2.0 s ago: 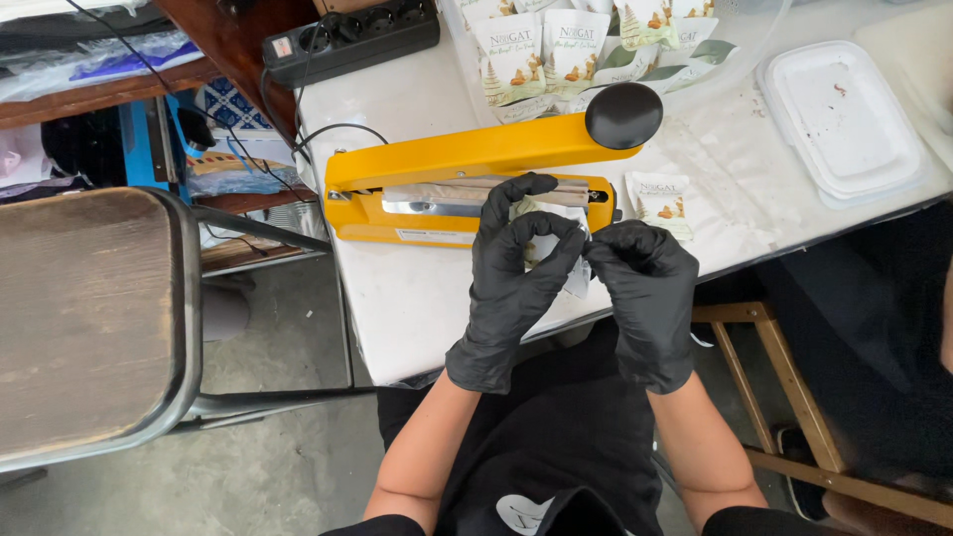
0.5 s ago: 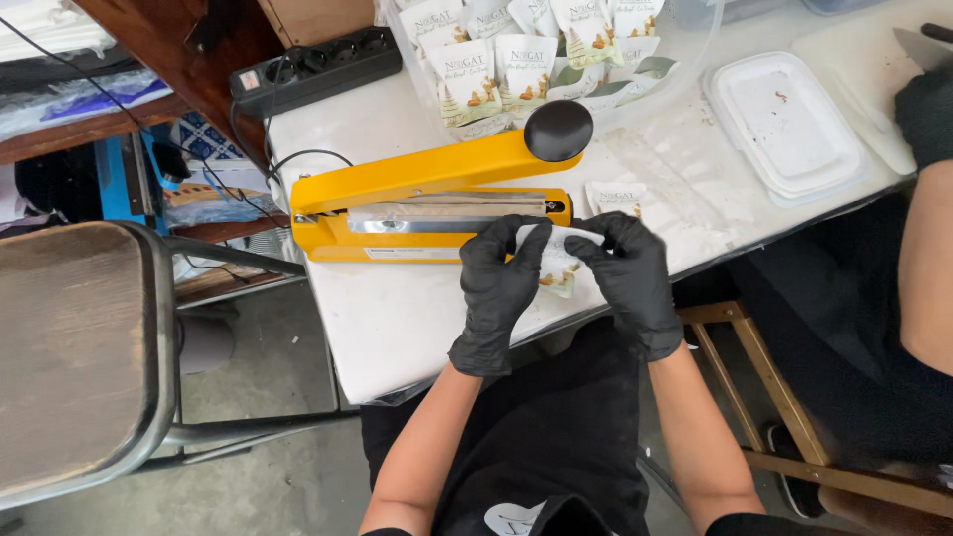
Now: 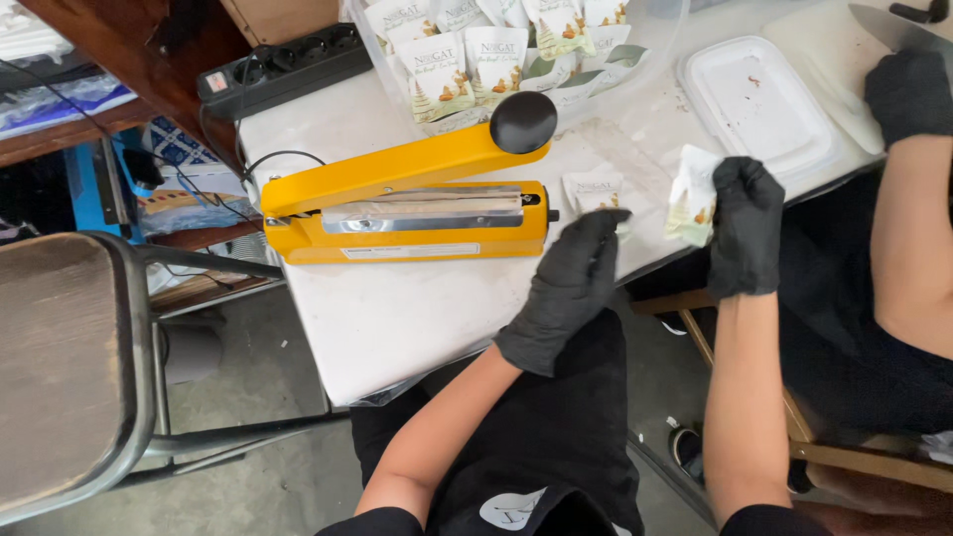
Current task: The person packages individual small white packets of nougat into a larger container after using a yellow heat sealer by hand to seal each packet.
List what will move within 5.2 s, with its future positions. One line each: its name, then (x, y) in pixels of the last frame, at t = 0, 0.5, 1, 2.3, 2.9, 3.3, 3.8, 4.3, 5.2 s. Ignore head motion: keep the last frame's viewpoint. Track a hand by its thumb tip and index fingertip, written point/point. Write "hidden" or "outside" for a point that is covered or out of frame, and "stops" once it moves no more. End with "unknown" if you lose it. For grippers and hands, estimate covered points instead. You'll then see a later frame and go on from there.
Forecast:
white nougat packet: (692, 197) (685, 199) (690, 185) (653, 175) (661, 172) (641, 182) (632, 176) stops
white nougat packet: (597, 198) (597, 198) hidden (634, 138) (628, 174) hidden hidden hidden hidden
left hand: (609, 240)/(625, 215) (641, 235)/(632, 190) (638, 219)/(622, 169) (614, 131)/(619, 115) (617, 134)/(609, 134) (634, 162)/(604, 132) (626, 195)/(612, 166) (621, 204)/(615, 161) (634, 212)/(617, 161)
right hand: (720, 164)/(719, 177) (712, 167)/(715, 169) (719, 154)/(720, 156) (659, 105)/(659, 96) (655, 131)/(663, 128) (645, 140)/(655, 136) (642, 150)/(648, 144) (649, 124)/(642, 129) (632, 156)/(640, 130)

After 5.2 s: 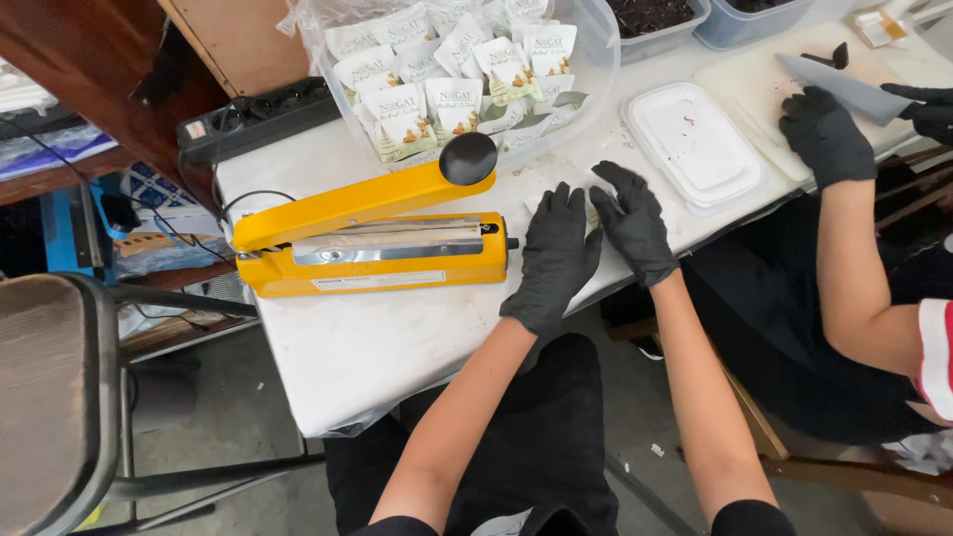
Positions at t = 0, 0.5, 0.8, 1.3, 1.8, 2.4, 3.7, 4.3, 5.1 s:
white nougat packet: (560, 109) (568, 101) (573, 97) (580, 84) (588, 103) (514, 227) (418, 269) (409, 264) (408, 263)
left hand: (597, 237)/(579, 191) (518, 98)/(506, 67) (556, 116)/(545, 91) (558, 84)/(564, 62) (571, 91)/(563, 85) (492, 210)/(482, 205) (413, 255)/(406, 258) (401, 277)/(381, 264) (405, 279)/(383, 255)
right hand: (592, 186)/(597, 164) (552, 81)/(556, 60) (593, 104)/(579, 68) (606, 72)/(597, 62) (603, 85)/(604, 83) (525, 197)/(529, 199) (419, 265)/(423, 255) (411, 307)/(405, 255) (405, 298)/(406, 248)

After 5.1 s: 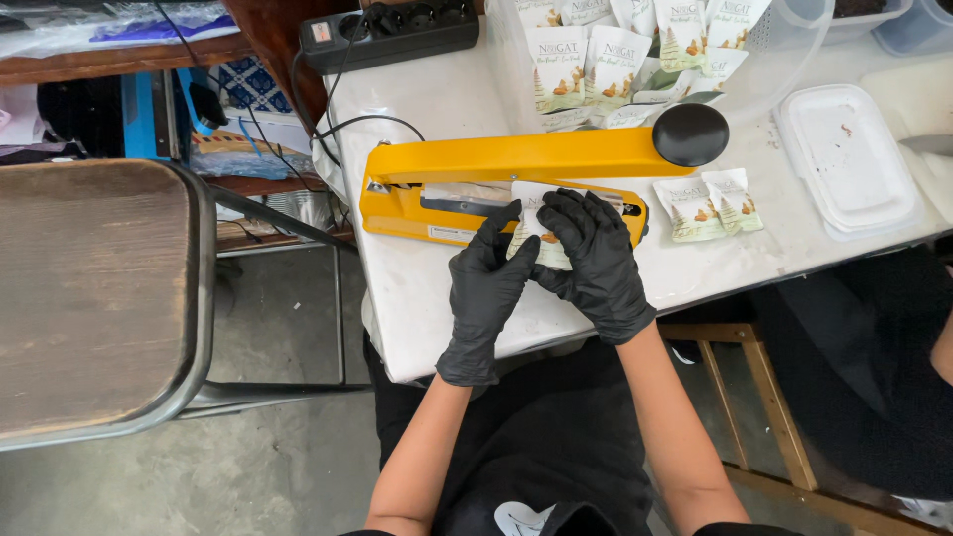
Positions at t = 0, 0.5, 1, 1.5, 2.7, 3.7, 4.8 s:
yellow heat sealer: (509, 183) (509, 183) (509, 183) (509, 183) (506, 200) stops
left hand: (536, 240)/(512, 209) (549, 242)/(529, 202) (545, 245)/(525, 204) (550, 250)/(536, 200) (554, 248)/(537, 205) (548, 239)/(531, 205) (551, 240)/(533, 204)
right hand: (528, 259)/(538, 207) (541, 280)/(554, 211) (543, 271)/(568, 210) (541, 271)/(567, 208) (641, 173)/(648, 144) (628, 196)/(654, 136) (629, 193)/(653, 137)

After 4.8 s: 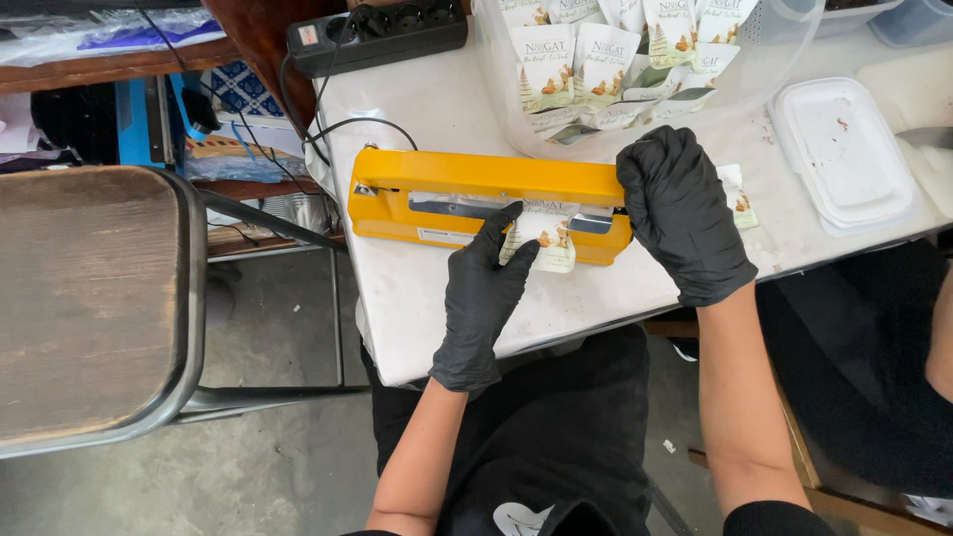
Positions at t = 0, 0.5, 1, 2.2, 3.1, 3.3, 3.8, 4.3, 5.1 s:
left hand: (536, 241)/(518, 205) (533, 242)/(516, 203) (533, 238)/(517, 203) (546, 229)/(578, 176) (555, 225)/(573, 170) (553, 223)/(574, 170) (558, 221)/(573, 171) (545, 224)/(573, 173) (541, 227)/(571, 174)
right hand: (618, 191)/(641, 134) (615, 201)/(627, 147) (614, 207)/(627, 151) (620, 191)/(625, 147) (674, 153)/(662, 133) (693, 177)/(676, 172) (687, 210)/(675, 194) (683, 218)/(662, 199) (681, 211)/(660, 200)

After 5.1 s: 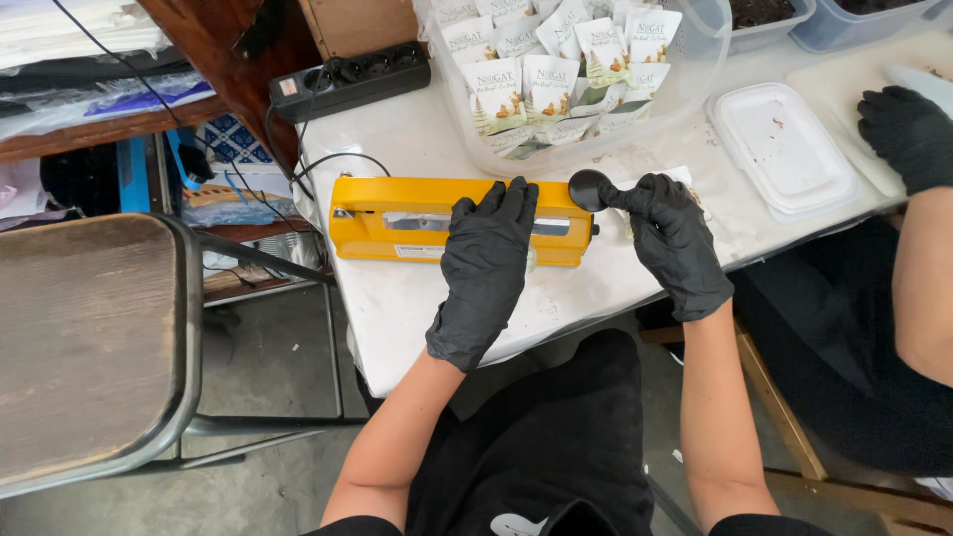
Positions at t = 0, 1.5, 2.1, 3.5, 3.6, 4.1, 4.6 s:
white nougat packet: hidden (510, 232) (503, 234) (505, 238) (505, 239) (532, 257) (554, 263)
left hand: (512, 238)/(532, 186) (478, 232)/(500, 162) (502, 244)/(476, 230) (499, 243)/(478, 232) (498, 246)/(477, 233) (517, 268)/(503, 251) (537, 264)/(531, 252)
right hand: (632, 209)/(613, 202) (510, 248)/(496, 280) (517, 250)/(503, 260) (541, 204)/(550, 200) (541, 209)/(549, 206) (579, 223)/(581, 213) (582, 247)/(585, 238)

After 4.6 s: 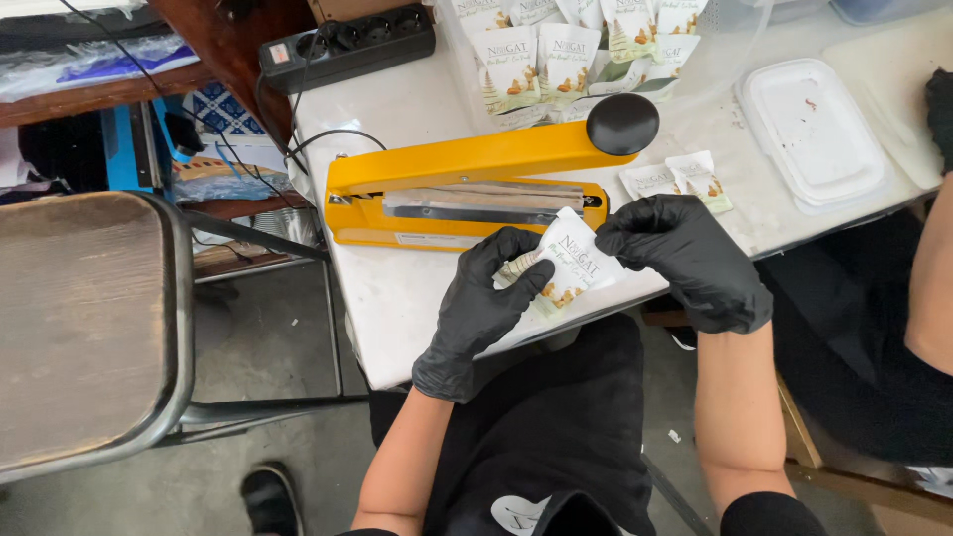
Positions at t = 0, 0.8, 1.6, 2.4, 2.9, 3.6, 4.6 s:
white nougat packet: (567, 259) (581, 252) (613, 262) (617, 260) (625, 265) (621, 269) (686, 243)
left hand: (549, 260)/(543, 246) (569, 257)/(557, 242) (600, 267)/(590, 239) (618, 258)/(609, 223) (623, 265)/(623, 232) (618, 266)/(624, 239) (676, 214)/(667, 217)
right hand: (597, 243)/(602, 233) (626, 241)/(624, 241) (629, 254)/(650, 249) (633, 240)/(643, 245) (638, 238)/(641, 242) (624, 250)/(636, 248) (695, 221)/(707, 222)

